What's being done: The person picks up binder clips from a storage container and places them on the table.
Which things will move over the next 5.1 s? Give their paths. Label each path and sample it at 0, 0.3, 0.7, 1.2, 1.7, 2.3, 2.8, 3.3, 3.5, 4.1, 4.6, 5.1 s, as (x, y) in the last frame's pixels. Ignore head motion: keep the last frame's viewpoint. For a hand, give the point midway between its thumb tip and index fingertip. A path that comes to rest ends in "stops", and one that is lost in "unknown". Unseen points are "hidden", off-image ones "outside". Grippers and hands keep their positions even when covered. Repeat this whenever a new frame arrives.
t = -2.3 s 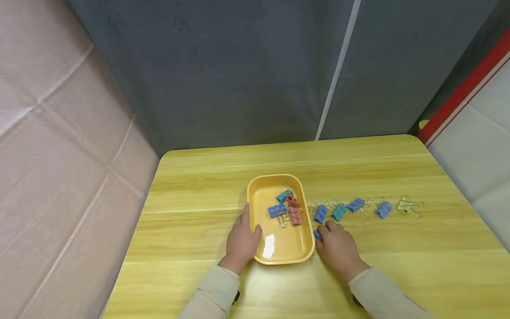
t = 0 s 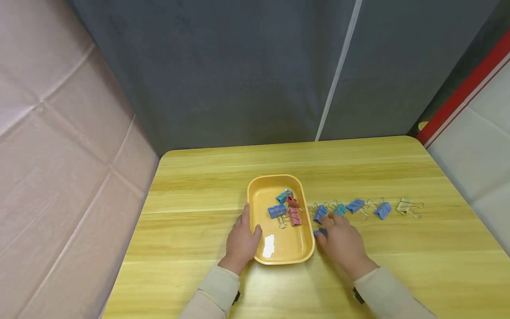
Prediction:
right hand: (321, 228) (321, 221) (318, 214) (314, 206) (302, 200) (290, 201) (278, 202) (269, 206) (268, 208) (269, 211) (271, 211) (274, 215)

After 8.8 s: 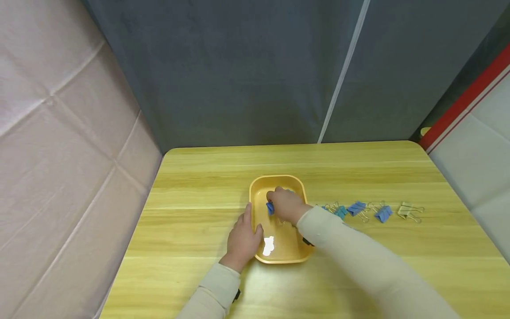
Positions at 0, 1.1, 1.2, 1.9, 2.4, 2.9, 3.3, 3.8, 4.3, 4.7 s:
blue binder clip: (271, 207) (283, 197) (286, 196) (305, 193) (316, 196) (330, 203) (334, 209) (338, 215) (342, 222) (344, 227)
right hand: (271, 208) (284, 198) (286, 197) (304, 196) (316, 198) (330, 206) (336, 212) (338, 220) (343, 227) (345, 231)

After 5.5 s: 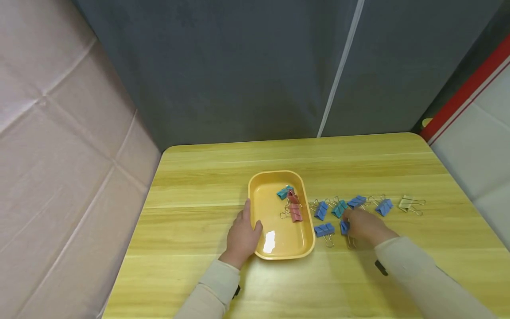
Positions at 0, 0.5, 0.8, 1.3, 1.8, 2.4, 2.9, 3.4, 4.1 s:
right hand: (347, 230) (346, 230) (347, 230) (346, 230) (346, 229) (342, 225) (341, 218) (331, 203) (306, 187)

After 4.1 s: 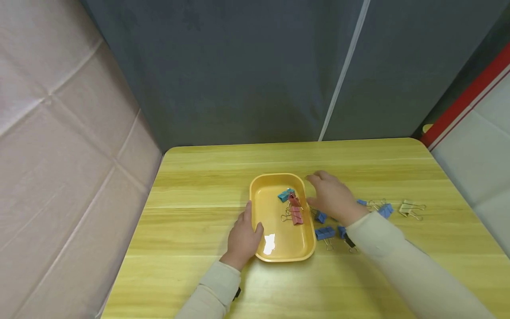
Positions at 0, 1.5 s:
right hand: (308, 189) (277, 189)

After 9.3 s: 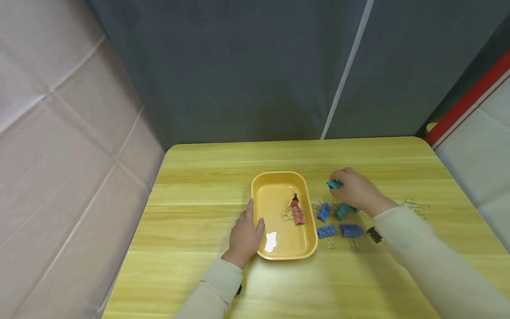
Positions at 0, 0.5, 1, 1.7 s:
teal binder clip: (335, 184) (352, 192) (359, 197) (368, 210)
right hand: (331, 187) (349, 195) (356, 202) (364, 215)

